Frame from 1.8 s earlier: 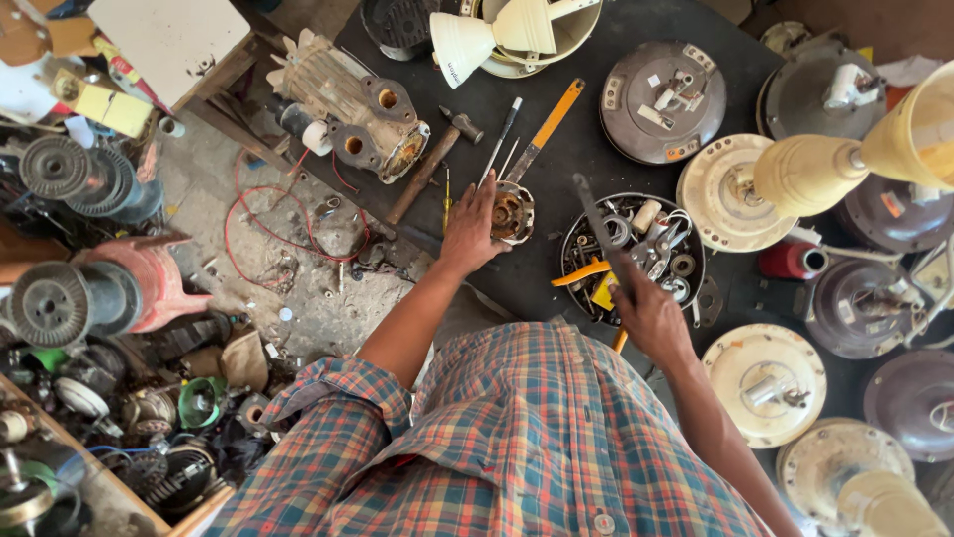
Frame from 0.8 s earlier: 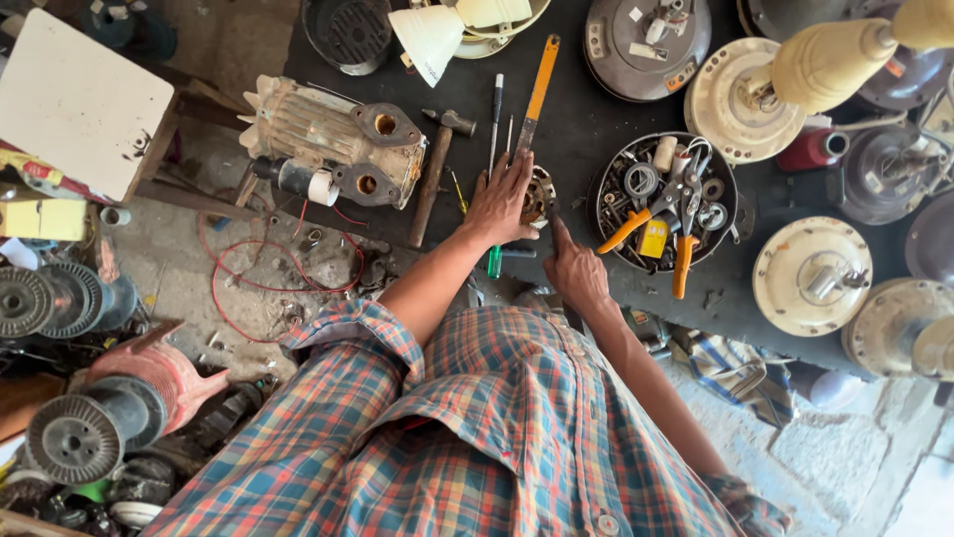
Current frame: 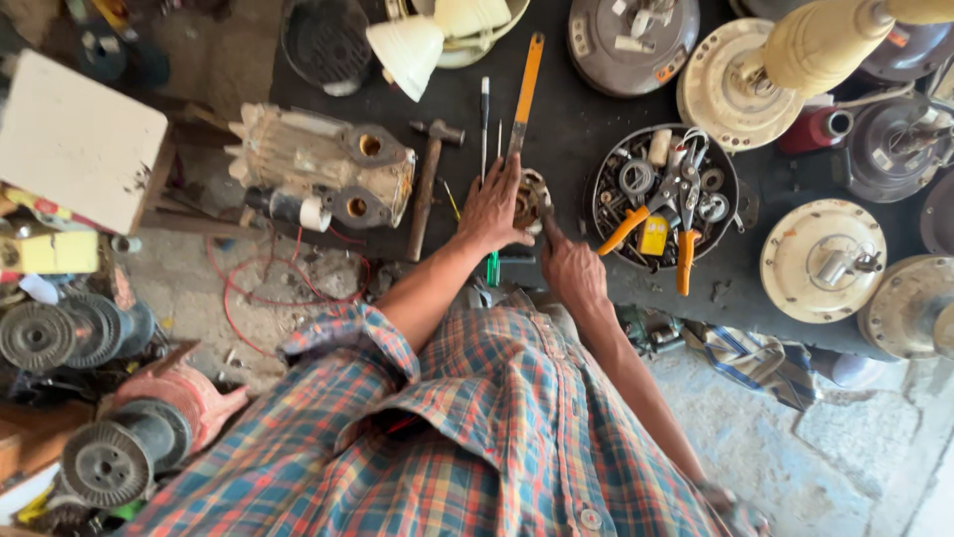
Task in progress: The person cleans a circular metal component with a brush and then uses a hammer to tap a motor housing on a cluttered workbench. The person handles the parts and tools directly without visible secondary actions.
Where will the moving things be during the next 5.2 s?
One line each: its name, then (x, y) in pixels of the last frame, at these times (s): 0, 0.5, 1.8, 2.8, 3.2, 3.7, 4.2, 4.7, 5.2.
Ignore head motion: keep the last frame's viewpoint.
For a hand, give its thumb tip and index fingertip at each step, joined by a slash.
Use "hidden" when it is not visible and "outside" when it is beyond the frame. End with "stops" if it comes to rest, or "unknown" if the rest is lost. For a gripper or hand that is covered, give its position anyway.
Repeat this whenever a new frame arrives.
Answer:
long dark flat metal blade: (560, 261) (557, 268) (555, 284) (555, 283) (555, 282) (555, 281) stops
left hand: (529, 245)/(513, 154) (528, 245)/(514, 152) (531, 250)/(543, 156) (535, 245)/(539, 152) (521, 251)/(549, 160) (538, 246)/(537, 156) stops

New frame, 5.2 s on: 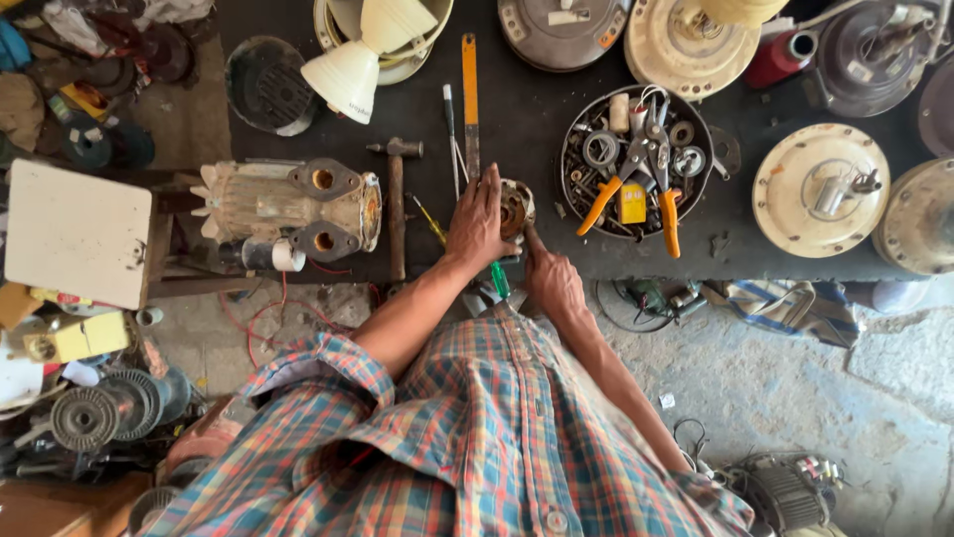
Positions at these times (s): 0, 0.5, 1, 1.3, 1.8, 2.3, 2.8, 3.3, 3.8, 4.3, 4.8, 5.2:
long dark flat metal blade: (540, 277) (538, 279) (539, 281) (539, 282) (535, 274) (543, 260) (541, 264) (536, 267) (538, 267) (540, 256) stops
left hand: (518, 250)/(493, 163) (518, 251)/(491, 164) (515, 253)/(492, 164) (514, 254)/(492, 166) (513, 254)/(492, 166) (515, 253)/(493, 163) (511, 253)/(491, 161) (501, 253)/(496, 161) (499, 252)/(497, 156) (490, 253)/(499, 159) stops
right hand: (531, 262)/(530, 228) (527, 264)/(526, 232) (529, 259)/(529, 228) (529, 257)/(530, 223) (525, 252)/(525, 221) (530, 242)/(528, 219) (528, 253)/(527, 218) (525, 251)/(523, 213) (527, 244)/(526, 208) (527, 239)/(523, 210) (527, 240)/(520, 203) (530, 236)/(523, 200)

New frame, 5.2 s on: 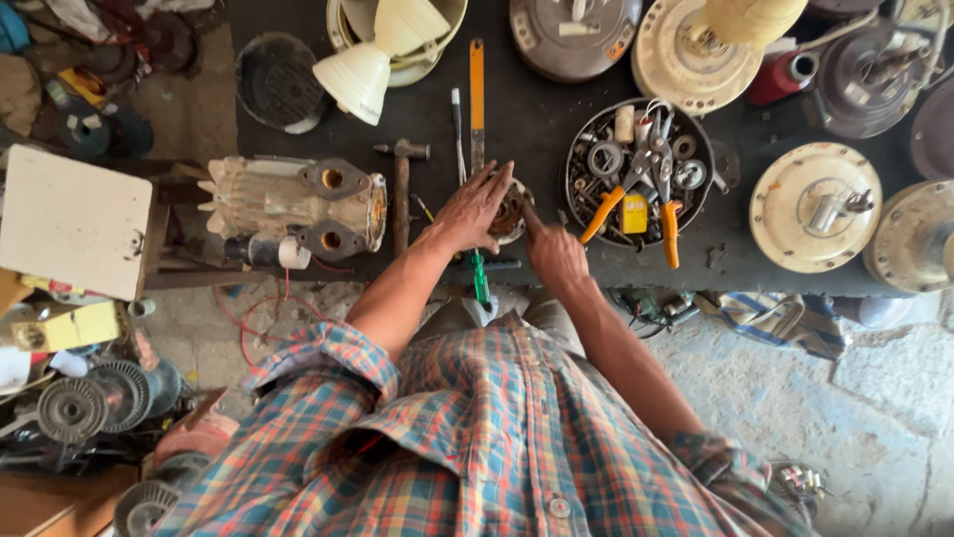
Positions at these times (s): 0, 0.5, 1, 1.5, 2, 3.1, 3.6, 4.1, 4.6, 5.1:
long dark flat metal blade: (544, 255) (540, 254) (544, 267) (541, 262) (540, 261) (550, 264) (547, 264) (544, 250) (583, 240) (625, 242)
left hand: (491, 256)/(507, 165) (491, 255)/(507, 167) (490, 256)/(507, 166) (491, 256)/(507, 165) (487, 256)/(507, 167) (484, 253)/(509, 166) (484, 254)/(512, 167) (484, 257)/(511, 167) (487, 252)/(520, 171) (502, 227)/(536, 193)
right hand: (532, 242)/(526, 205) (528, 236)/(526, 202) (529, 241)/(526, 206) (530, 242)/(529, 210) (534, 241)/(528, 209) (535, 236)/(540, 201) (532, 241)/(534, 208) (536, 229)/(541, 197) (565, 210)/(578, 177) (605, 218)/(617, 181)

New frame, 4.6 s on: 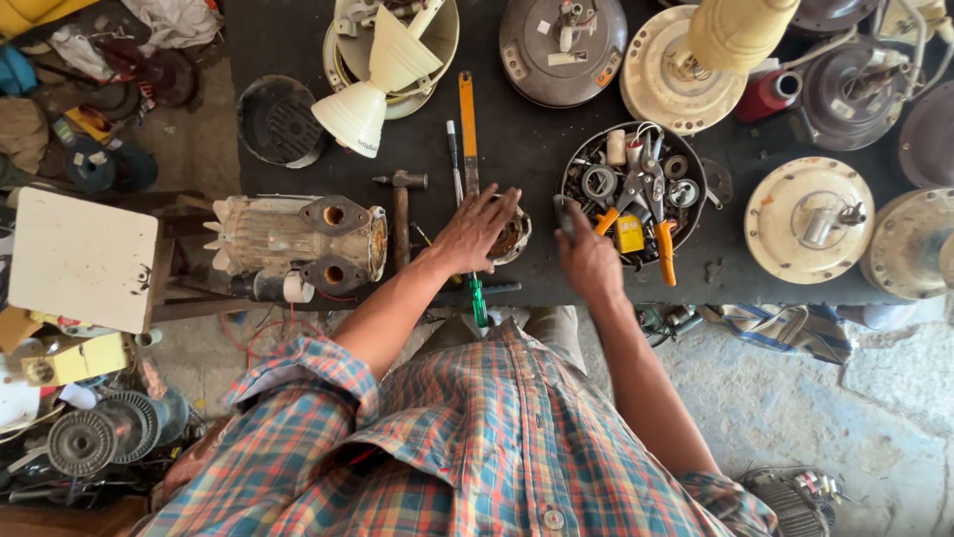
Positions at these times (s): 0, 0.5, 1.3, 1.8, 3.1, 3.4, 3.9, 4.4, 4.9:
round rusty metal pump cover: (501, 233) (494, 216) (488, 214) (493, 220) (488, 219) stops
long dark flat metal blade: (580, 261) (618, 266) (651, 233) (656, 220) (662, 211) (664, 207) (669, 206) (670, 181) (656, 159)
left hand: (487, 273)/(517, 195) (501, 249)/(533, 216) (506, 207)/(513, 164) (479, 207)/(469, 160) (511, 204)/(496, 159) (518, 207)/(504, 165) (528, 229)/(464, 187) (525, 242)/(477, 176) (508, 219)/(448, 192)
right hand: (562, 232)/(573, 200) (600, 239)/(611, 203) (626, 207)/(628, 168) (632, 201)/(629, 162) (639, 195)/(631, 160) (641, 193)/(632, 155) (641, 192)/(634, 153) (633, 158)/(630, 100) (635, 160)/(626, 127)

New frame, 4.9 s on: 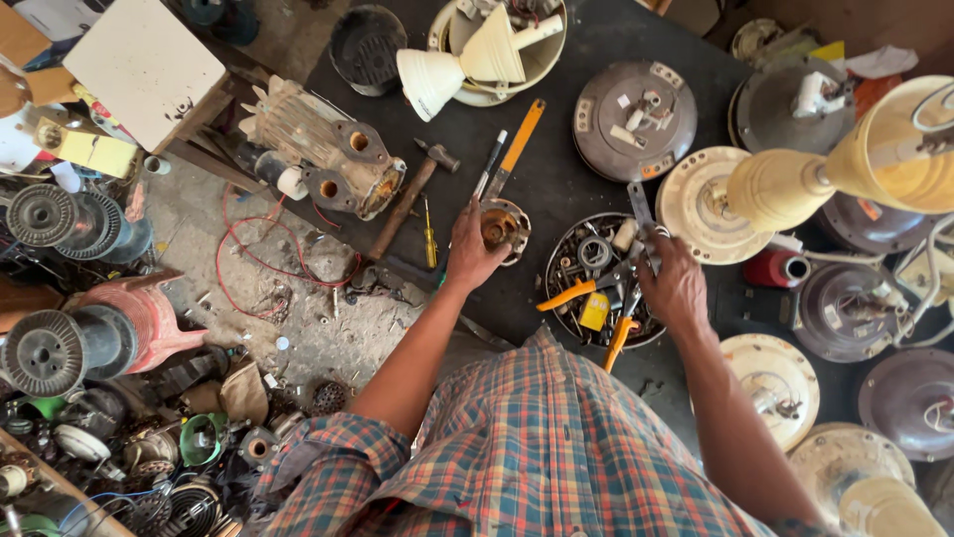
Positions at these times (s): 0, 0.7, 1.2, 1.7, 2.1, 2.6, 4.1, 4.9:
round rusty metal pump cover: (498, 231) (506, 249) (505, 305) (504, 300) (521, 295) (524, 308) (476, 319) (465, 314)
long dark flat metal blade: (663, 273) (667, 275) (667, 275) (667, 275) (667, 275) (667, 275) (667, 286) (683, 283)
orange-handled pliers: (614, 292) (614, 292) (614, 292) (614, 292) (614, 292) (614, 292) (614, 292) (652, 308)
left hand: (508, 246)/(472, 192) (504, 247)/(493, 232) (485, 310)/(486, 289) (472, 288)/(479, 288) (507, 319)/(488, 276) (478, 301)/(479, 285) (413, 288)/(469, 261) (418, 296)/(450, 263)
right hand: (641, 261)/(650, 229) (608, 273)/(607, 246) (537, 296)/(535, 280) (537, 295)/(529, 269) (537, 304)/(552, 253) (527, 350)/(536, 257) (670, 323)/(670, 295) (679, 336)/(672, 288)

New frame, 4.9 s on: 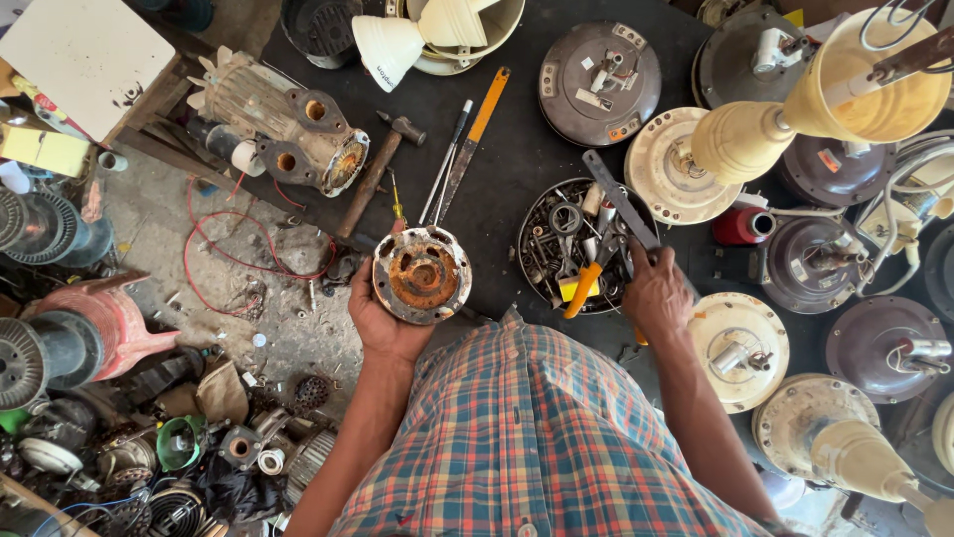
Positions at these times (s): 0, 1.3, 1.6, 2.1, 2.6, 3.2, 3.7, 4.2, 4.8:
round rusty metal pump cover: (422, 274) (423, 260) (415, 243) (420, 225) (429, 213) (441, 213) (443, 215) (446, 220) (449, 222)
long dark flat metal blade: (639, 228) (593, 242) stops
orange-handled pliers: (614, 261) (596, 268) (588, 279) (575, 269) (530, 279) stops
flat silver metal tool: hidden hidden hidden hidden (690, 237) (572, 209) (533, 195) (533, 198) (540, 213)
left hand: (370, 258)/(401, 223) (340, 244)/(403, 205) (342, 221)/(408, 191) (359, 179)/(431, 159) (367, 156)/(450, 148) (383, 150)/(466, 148) (389, 145)/(475, 147) (393, 146)/(482, 152) (398, 142)/(491, 153)
right hand: (641, 284)/(631, 237) (553, 269)/(566, 251) (596, 249)/(612, 218) (604, 253)/(611, 245) (636, 272)/(640, 272) (567, 253)/(569, 230) (553, 253)/(552, 218) (559, 252)/(557, 220) (568, 250)/(565, 211)

